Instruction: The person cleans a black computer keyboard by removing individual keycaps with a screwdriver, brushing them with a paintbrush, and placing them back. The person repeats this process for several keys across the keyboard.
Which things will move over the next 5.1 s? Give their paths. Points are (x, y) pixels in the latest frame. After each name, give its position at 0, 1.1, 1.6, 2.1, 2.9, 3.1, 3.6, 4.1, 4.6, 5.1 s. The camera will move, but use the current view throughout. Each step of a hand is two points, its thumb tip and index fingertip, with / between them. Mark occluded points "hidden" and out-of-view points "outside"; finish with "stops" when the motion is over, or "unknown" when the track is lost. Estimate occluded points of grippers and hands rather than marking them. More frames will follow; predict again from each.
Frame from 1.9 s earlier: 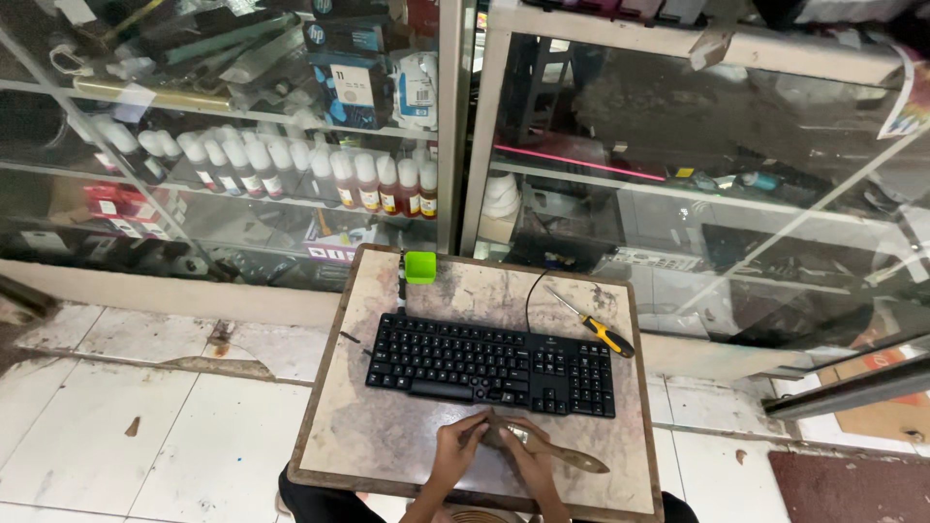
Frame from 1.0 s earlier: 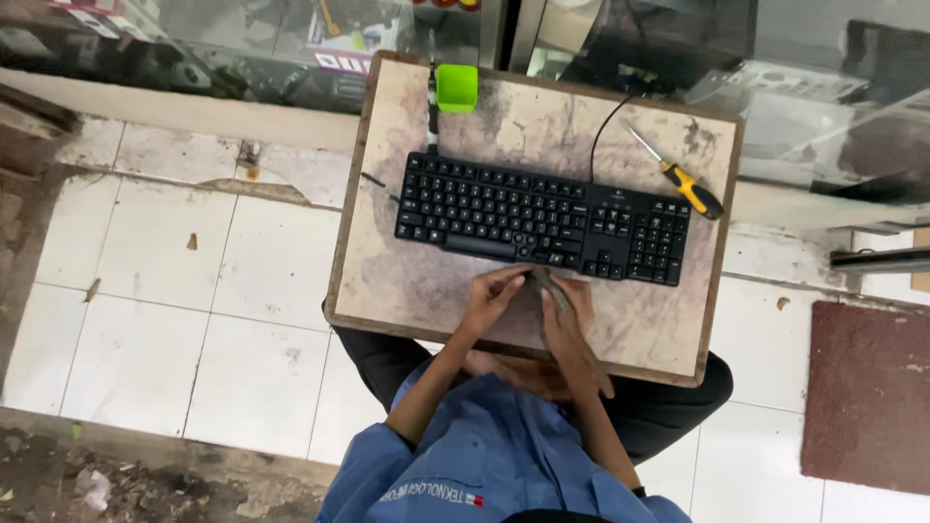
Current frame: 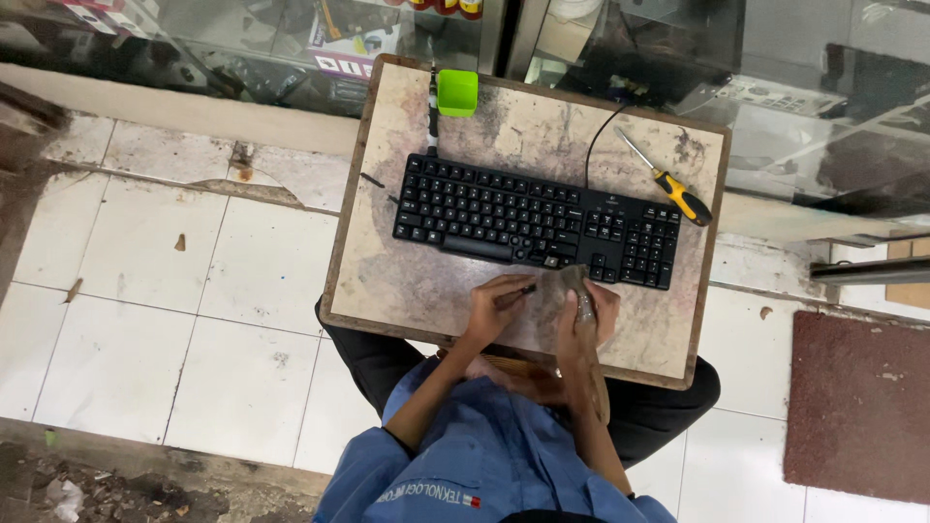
wooden-handled paintbrush: (589, 334) (602, 334) (598, 334) (575, 350) (599, 344) (598, 348) (597, 337) (616, 325) (634, 321) (610, 330)
black keycap: (529, 289) (529, 285) (529, 297) (483, 240) (481, 228) stops
black keycap: hidden hidden hidden hidden hidden (534, 253) (535, 281) (539, 286) (549, 296) (533, 297)
left hand: (528, 296)/(536, 281) (529, 283)/(528, 275) (527, 295)/(532, 291) (486, 243)/(491, 238) (537, 263)/(545, 247) (533, 256)/(535, 255) (542, 289)/(543, 281) (542, 295)/(541, 273) (552, 305)/(553, 285) (543, 305)/(544, 288)
right hand: (576, 292)/(586, 281) (555, 305)/(556, 295) (559, 296)/(562, 291) (527, 318)/(528, 313) (562, 312)/(564, 305) (563, 311)/(565, 304) (569, 290)/(573, 280) (564, 293)/(565, 287) (612, 293)/(594, 296) (574, 302)/(570, 323)

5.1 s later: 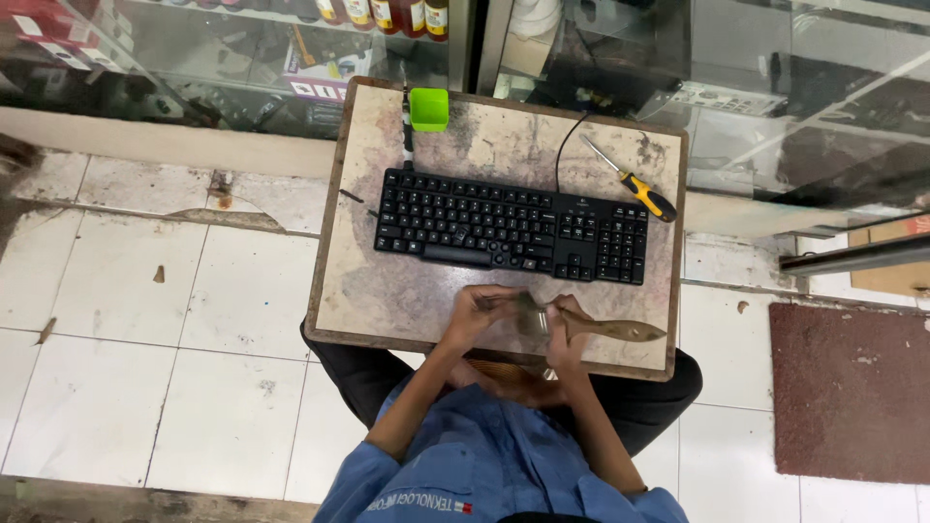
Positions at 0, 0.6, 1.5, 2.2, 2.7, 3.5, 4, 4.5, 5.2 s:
wooden-handled paintbrush: (587, 324) (584, 353) (602, 334) (597, 326) (597, 330) (588, 335) (562, 320) (558, 324) (575, 329)
black keycap: (513, 299) (521, 299) (529, 304) (450, 230) stops
black keycap: hidden hidden hidden hidden hidden (522, 293) (493, 299) (494, 294) (508, 300)
left hand: (523, 306)/(523, 290) (523, 307)/(525, 290) (531, 309)/(532, 295) (448, 241)/(453, 230) (504, 252)/(504, 227) (522, 298)/(517, 291) (497, 303)/(502, 293) (496, 298)/(499, 292) (510, 302)/(511, 295)
right hand: (551, 300)/(549, 321) (552, 316)/(548, 330) (583, 302)/(569, 303) (569, 305)/(561, 316) (576, 310)/(566, 319) (575, 306)/(565, 301) (535, 285)/(529, 293) (532, 291)/(527, 308) (550, 300)/(548, 288)

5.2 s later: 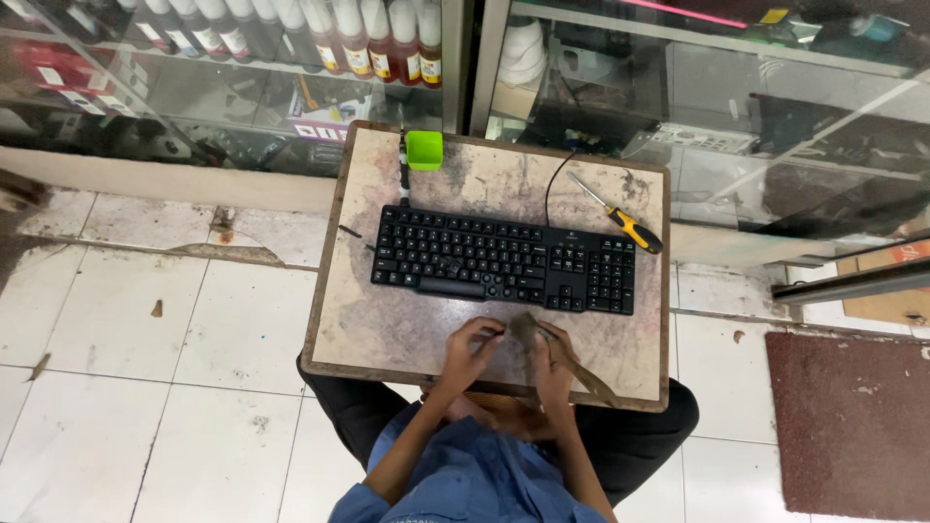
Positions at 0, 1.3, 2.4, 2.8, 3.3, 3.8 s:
wooden-handled paintbrush: (567, 360) (566, 340) (571, 343) (599, 357) stops
black keycap: (501, 333) (504, 339) (517, 335) (425, 275) stops
left hand: (503, 335)/(504, 327) (517, 345)/(507, 330) (517, 345)/(511, 333) (433, 280)/(421, 270) (524, 310)/(537, 288) (536, 311)/(540, 301)
right hand: (542, 332)/(540, 321) (532, 320)/(539, 324) (537, 326)/(544, 337) (575, 334)/(568, 345) stops

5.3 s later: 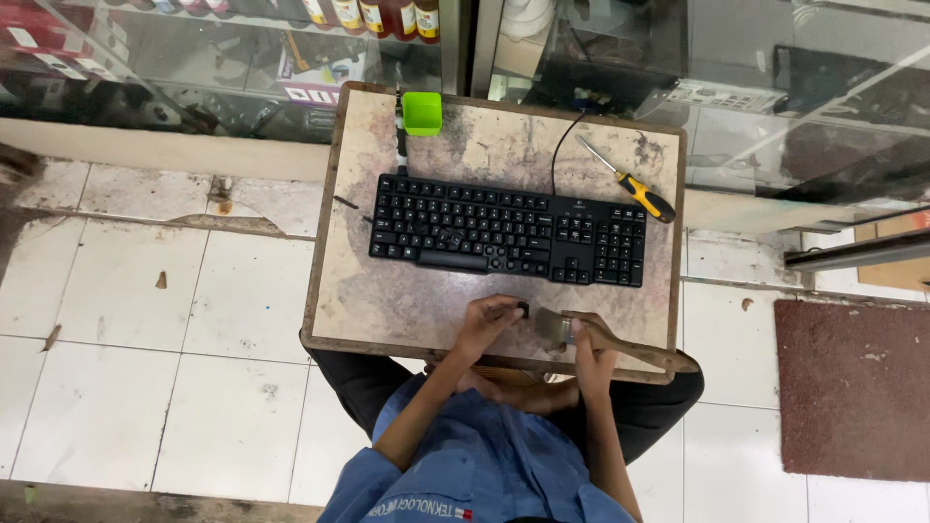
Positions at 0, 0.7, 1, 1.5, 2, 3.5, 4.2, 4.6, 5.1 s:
wooden-handled paintbrush: (610, 343) (587, 351) (583, 340) (595, 343) (539, 325) (500, 331) stops
yellow and black screwdriver: (629, 183) (629, 183) (629, 183) (629, 183) (629, 183) (556, 318) (546, 318) (546, 321) (552, 327)
black keycap: (522, 309) (506, 311) (486, 287) (466, 206) (469, 216) stops
black keycap: hidden hidden hidden hidden hidden (540, 267) (540, 267) (537, 261) (524, 206)
left hand: (522, 309)/(522, 299) (506, 309)/(508, 304) (481, 288)/(489, 281) (466, 206)/(468, 200) (530, 260)/(533, 247) (529, 260)/(533, 249) (532, 262)/(544, 255) (530, 262)/(543, 252) (515, 214)/(525, 200)
right hand: (576, 316)/(565, 322) (550, 318)/(545, 318) (551, 310)/(551, 329) (571, 315)/(565, 319) (544, 336)/(547, 317) (559, 347)/(566, 345) (544, 347)/(552, 340) (546, 346)/(551, 339) (553, 356)/(559, 349)

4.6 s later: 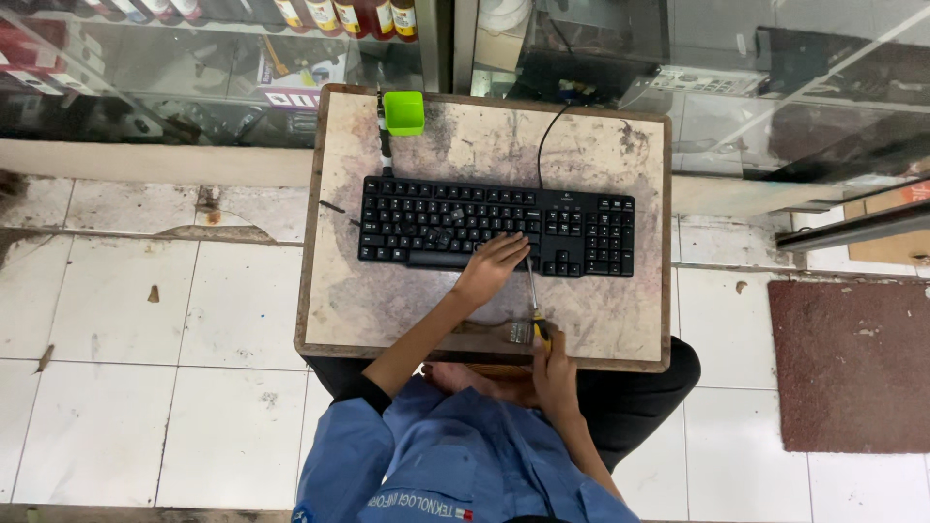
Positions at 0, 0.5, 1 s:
black keycap: (526, 256) (511, 201) (502, 205)
left hand: (519, 257)/(531, 247) (502, 210)/(511, 195) (500, 252)/(507, 250)

